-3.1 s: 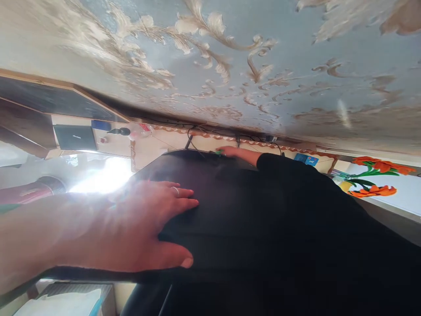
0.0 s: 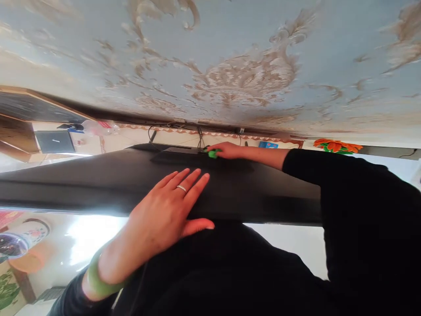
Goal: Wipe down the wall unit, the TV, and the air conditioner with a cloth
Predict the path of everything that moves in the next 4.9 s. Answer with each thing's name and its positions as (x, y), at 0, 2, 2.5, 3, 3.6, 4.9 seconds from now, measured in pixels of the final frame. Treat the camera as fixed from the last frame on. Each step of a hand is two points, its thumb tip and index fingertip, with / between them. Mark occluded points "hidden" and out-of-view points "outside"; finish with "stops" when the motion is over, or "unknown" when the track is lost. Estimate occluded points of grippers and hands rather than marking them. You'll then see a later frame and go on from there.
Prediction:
green and dark gray cloth: (212, 154) hidden hidden (241, 155) (240, 167) hidden
left hand: (213, 225)/(208, 176) (210, 215)/(204, 169) (208, 212)/(207, 168) (213, 211)/(204, 172) (212, 209)/(204, 175) (201, 188)/(196, 159)

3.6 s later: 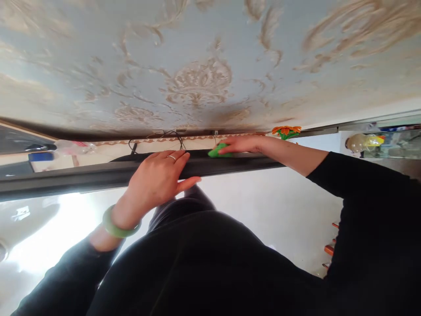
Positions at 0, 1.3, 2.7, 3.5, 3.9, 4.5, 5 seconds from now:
green and dark gray cloth: (218, 150) hidden outside (176, 174) outside (153, 166) (285, 151)
left hand: (200, 177)/(189, 156) (188, 164)/(180, 146) outside outside outside (10, 201)/(39, 164) (55, 171)/(77, 161)

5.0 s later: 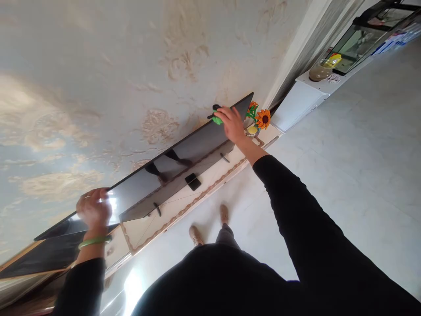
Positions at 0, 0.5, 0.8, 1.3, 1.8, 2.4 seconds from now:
green and dark gray cloth: (217, 117) (244, 96) (245, 96) (245, 95) (252, 92) (245, 115)
left hand: (103, 190)/(113, 189) (101, 192)/(106, 194) (103, 193)/(108, 193) (162, 134)/(168, 130) (246, 98)/(235, 90) (247, 97)/(231, 99)
right hand: (225, 121)/(213, 114) (248, 101)/(242, 93) (248, 102)/(242, 93) (249, 96)/(245, 90) (259, 92)/(250, 90) (248, 111)/(240, 112)

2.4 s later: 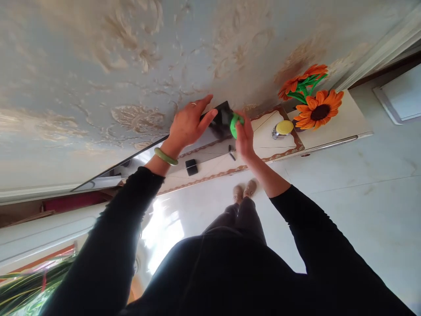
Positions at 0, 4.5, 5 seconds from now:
green and dark gray cloth: (236, 126) (255, 160) (237, 159)
left hand: (217, 112)/(212, 97) (209, 104)/(203, 97) (253, 216)/(251, 208)
right hand: (239, 122)/(233, 116) (258, 154)/(254, 157) (232, 157)/(234, 154)

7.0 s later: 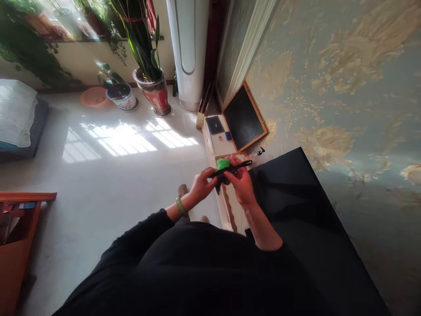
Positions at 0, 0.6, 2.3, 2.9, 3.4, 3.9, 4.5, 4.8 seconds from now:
green and dark gray cloth: (223, 170) (195, 112) (165, 7) outside outside outside outside outside
left hand: (217, 178)/(219, 178) (180, 94)/(181, 108) outside/(155, 7) outside outside outside outside outside
right hand: (224, 172)/(231, 156) (215, 109)/(223, 99) outside outside outside outside outside outside

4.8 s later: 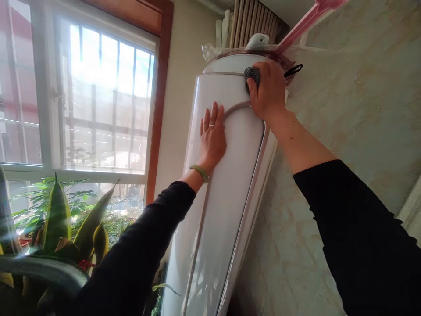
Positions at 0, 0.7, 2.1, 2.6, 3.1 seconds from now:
green and dark gray cloth: (257, 78) (202, 76) hidden hidden (270, 162)
right hand: (249, 77)/(250, 69) (188, 81)/(194, 78) unknown

